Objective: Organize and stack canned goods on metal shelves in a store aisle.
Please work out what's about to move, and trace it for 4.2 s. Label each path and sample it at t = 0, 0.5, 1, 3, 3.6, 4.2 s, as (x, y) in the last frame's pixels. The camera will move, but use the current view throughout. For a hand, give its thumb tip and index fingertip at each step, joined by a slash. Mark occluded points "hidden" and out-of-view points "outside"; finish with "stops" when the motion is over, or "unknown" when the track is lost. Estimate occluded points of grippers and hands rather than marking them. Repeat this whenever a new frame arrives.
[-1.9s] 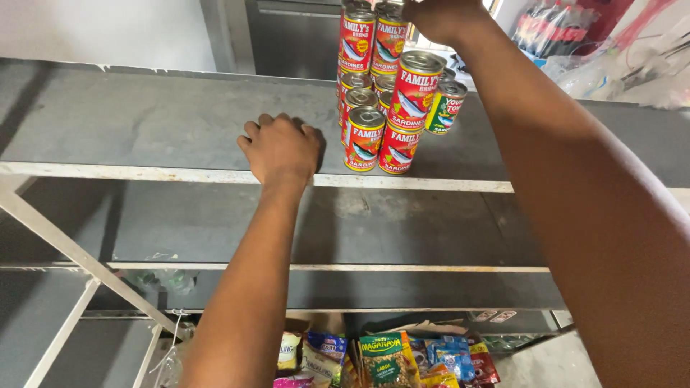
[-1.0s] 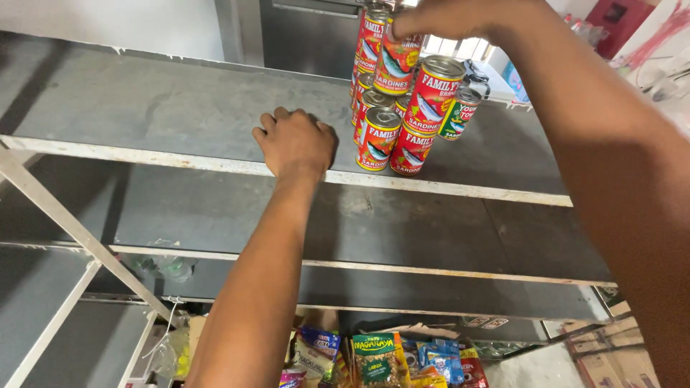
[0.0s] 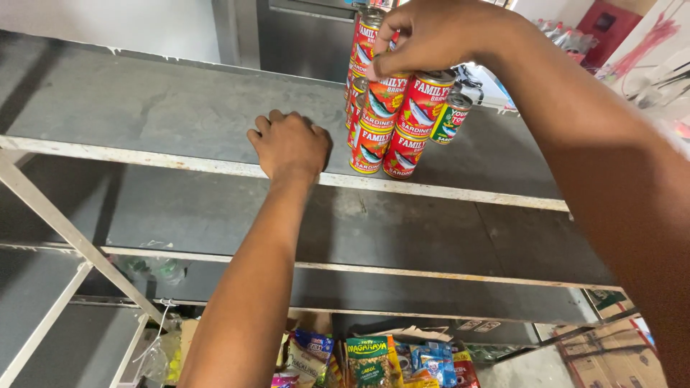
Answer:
red Family's sardine can: (367, 41) (362, 38) (365, 39) (379, 54) stops
red Family's sardine can: hidden hidden hidden (403, 27) (401, 31) (420, 57)
right hand: (382, 75)/(385, 52) (368, 37)/(377, 17) (368, 31)/(386, 25) (400, 2)/outside (395, 13)/(401, 7) (409, 54)/(408, 44)

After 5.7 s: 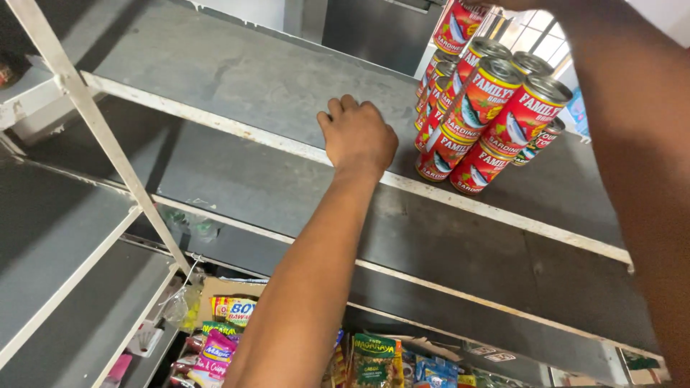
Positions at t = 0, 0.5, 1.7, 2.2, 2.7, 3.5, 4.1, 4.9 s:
red Family's sardine can: hidden (456, 54) (487, 32) hidden hidden hidden hidden hidden
left hand: (377, 128)/(367, 122) (377, 125)/(366, 120) (393, 124)/(377, 117) (402, 115)/(384, 112) (352, 267)/(329, 223) unknown

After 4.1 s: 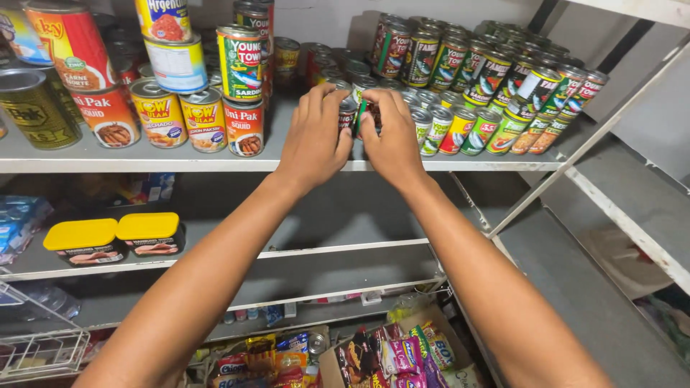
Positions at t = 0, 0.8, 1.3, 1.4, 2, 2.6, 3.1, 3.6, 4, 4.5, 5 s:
green Young's Town sardine can: (448, 63) (448, 63) (448, 63) (448, 63) (456, 60) (463, 57) (492, 73) (541, 87) outside outside outside
green Young's Town sardine can: (561, 92) (561, 92) (561, 92) (561, 92) (561, 92) (577, 86) (583, 90) (614, 131) outside outside outside
left hand: (348, 131)/(342, 92) (329, 128)/(319, 85) (334, 122)/(324, 84) (345, 118)/(339, 83) (464, 75)/(482, 44) (459, 83)/(474, 66) (484, 90)/(500, 66) (545, 104)/(549, 84) outside outside outside
right hand: (365, 116)/(365, 94) (371, 121)/(391, 92) (367, 123)/(385, 92) (369, 121)/(393, 88) (437, 136)/(444, 135) (585, 90)/(604, 59) (580, 90)/(607, 78) (629, 119)/(655, 121) outside outside outside

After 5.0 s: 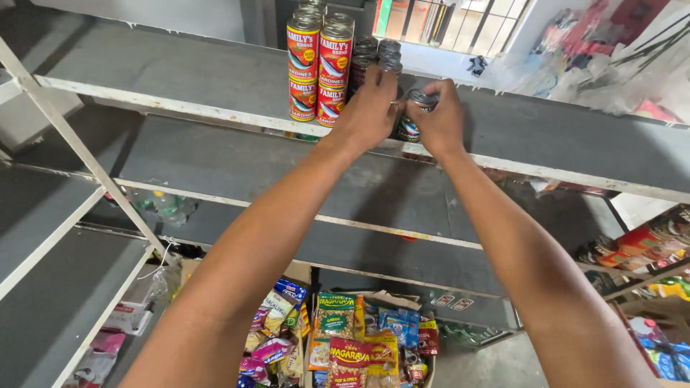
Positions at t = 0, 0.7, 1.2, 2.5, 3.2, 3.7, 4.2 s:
green Young's Town sardine can: (386, 102) (390, 102) (375, 89) (375, 92) (364, 90) stops
green Young's Town sardine can: (415, 115) (417, 105) (411, 95) (406, 96) (394, 95) stops
left hand: (397, 105)/(394, 77) (388, 116)/(397, 78) (385, 103)/(390, 80) (379, 124)/(375, 110) (397, 131)/(381, 115) (397, 131)/(380, 126) (397, 132)/(380, 126)
right hand: (409, 102)/(432, 90) (403, 114)/(429, 78) (406, 102)/(428, 67) (399, 113)/(423, 85) (390, 113)/(402, 88) stops

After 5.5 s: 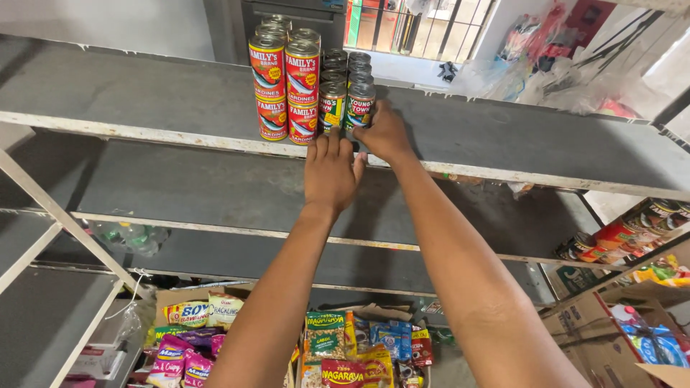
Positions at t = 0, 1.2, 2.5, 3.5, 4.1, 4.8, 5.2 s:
left hand: (363, 154)/(345, 145) (363, 152)/(342, 143) (364, 156)/(336, 138) (366, 153)/(335, 136) (352, 184)/(339, 151) outside outside
right hand: (354, 130)/(371, 111) (353, 126)/(372, 113) (354, 131)/(362, 104) (356, 129)/(362, 109) (362, 121)/(392, 88) (159, 189)/(163, 173) outside

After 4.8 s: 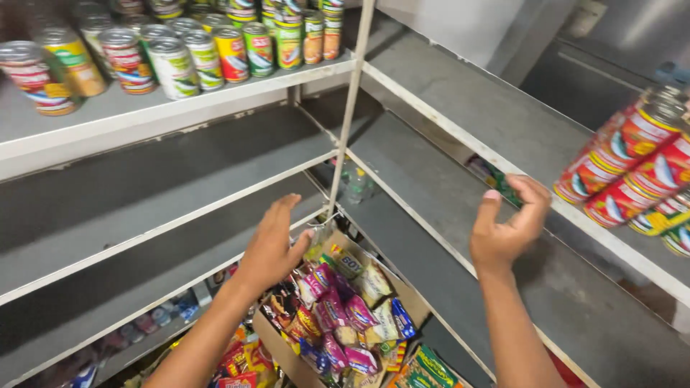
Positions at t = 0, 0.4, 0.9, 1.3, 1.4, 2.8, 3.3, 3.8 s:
black Family's sardine can: hidden outside outside outside outside outside outside (338, 26)
black Family's sardine can with white patch: hidden outside outside outside outside outside (299, 19) (434, 107)
left hand: (312, 232)/(297, 197) (147, 156)/(117, 122) (162, 42)/(141, 8) (183, 17)/(169, 10) (186, 13)/(176, 17) (175, 14)/outside outside outside
right hand: (494, 191)/(510, 184) (268, 138)/(273, 119) (209, 73)/(210, 34) (201, 3)/outside outside outside (293, 21)/(315, 22) (434, 105)/(472, 93)

